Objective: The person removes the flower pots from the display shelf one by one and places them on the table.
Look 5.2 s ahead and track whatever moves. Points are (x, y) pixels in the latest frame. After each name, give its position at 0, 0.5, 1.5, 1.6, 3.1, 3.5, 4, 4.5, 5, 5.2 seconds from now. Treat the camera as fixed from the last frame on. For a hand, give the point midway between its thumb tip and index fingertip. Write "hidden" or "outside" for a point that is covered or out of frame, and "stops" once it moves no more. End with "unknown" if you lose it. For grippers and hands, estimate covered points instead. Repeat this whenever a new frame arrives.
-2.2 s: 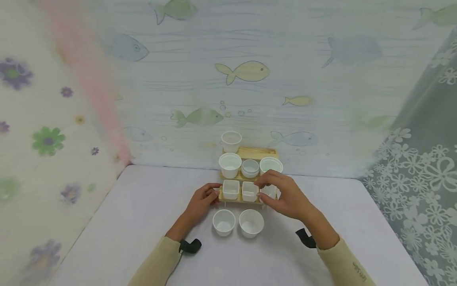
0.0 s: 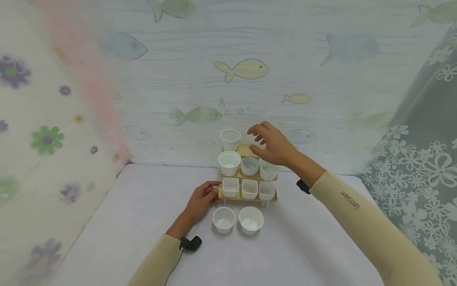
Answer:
round white plastic flower pot: (231, 139) (231, 139) (229, 139) (229, 140) (230, 130) (231, 128) (233, 128) (243, 127) (245, 135) (246, 138)
right hand: (247, 140) (241, 139) (231, 144) (231, 144) (233, 136) (233, 135) (234, 137) (245, 138) (250, 145) (251, 148)

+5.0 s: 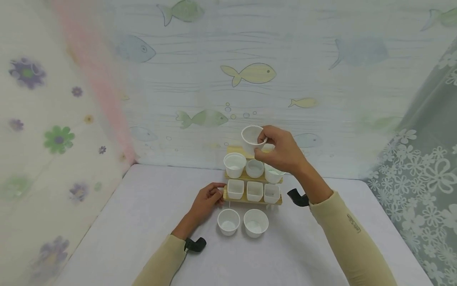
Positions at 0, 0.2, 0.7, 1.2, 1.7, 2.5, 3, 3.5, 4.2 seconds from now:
round white plastic flower pot: (252, 138) (253, 141) (260, 147) (266, 160) (271, 174) (278, 193) (278, 200) (283, 208) (284, 215)
right hand: (257, 148) (258, 151) (263, 157) (270, 172) (275, 189) (280, 208) (282, 214) (286, 222) (286, 229)

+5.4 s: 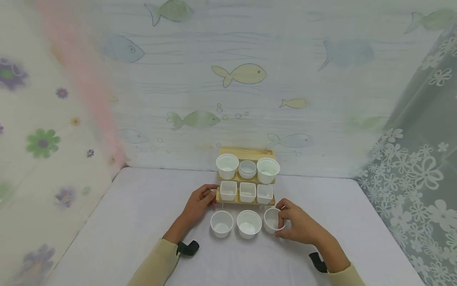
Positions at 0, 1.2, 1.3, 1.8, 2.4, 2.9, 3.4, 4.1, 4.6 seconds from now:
right hand: (276, 232) (276, 224) (276, 222) (276, 207) (281, 192) (280, 184) (277, 178) (273, 174) (272, 176)

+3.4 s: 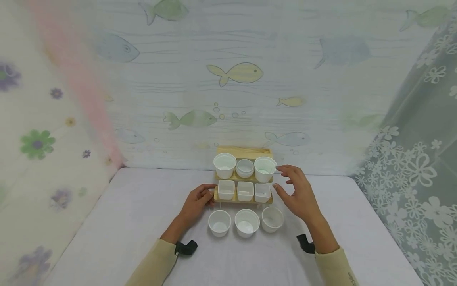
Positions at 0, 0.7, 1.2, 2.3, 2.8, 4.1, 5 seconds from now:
round greenish-white flower pot: (265, 168) (265, 168) (266, 169) (270, 171) (273, 173) (286, 184) (293, 195)
right hand: (274, 177) (270, 173) (269, 175) (273, 179) (277, 182) (288, 196) (294, 207)

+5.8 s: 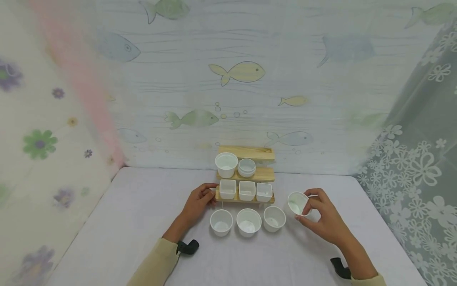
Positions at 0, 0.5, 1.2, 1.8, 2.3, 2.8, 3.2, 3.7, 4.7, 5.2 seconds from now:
round greenish-white flower pot: (297, 204) (299, 213) (303, 219) (297, 221) stops
right hand: (299, 217) (302, 223) (304, 228) (299, 223) (289, 209) (277, 208) (272, 200) (271, 194) (264, 189) (264, 188)

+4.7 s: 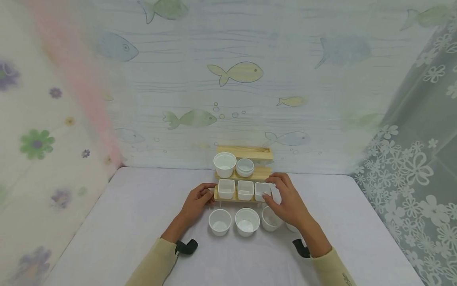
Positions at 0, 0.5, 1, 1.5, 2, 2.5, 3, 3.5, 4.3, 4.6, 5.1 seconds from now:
small round white ceramic pot: (245, 168) (245, 168) (245, 168) (245, 168) (245, 168) (245, 168) (247, 168) (250, 169) (255, 170) (257, 171) (260, 172)
right hand: (262, 189) (262, 188) (260, 184) (255, 181) (251, 176) (246, 175) (247, 176) (250, 178) (255, 177) (256, 179) (259, 181)

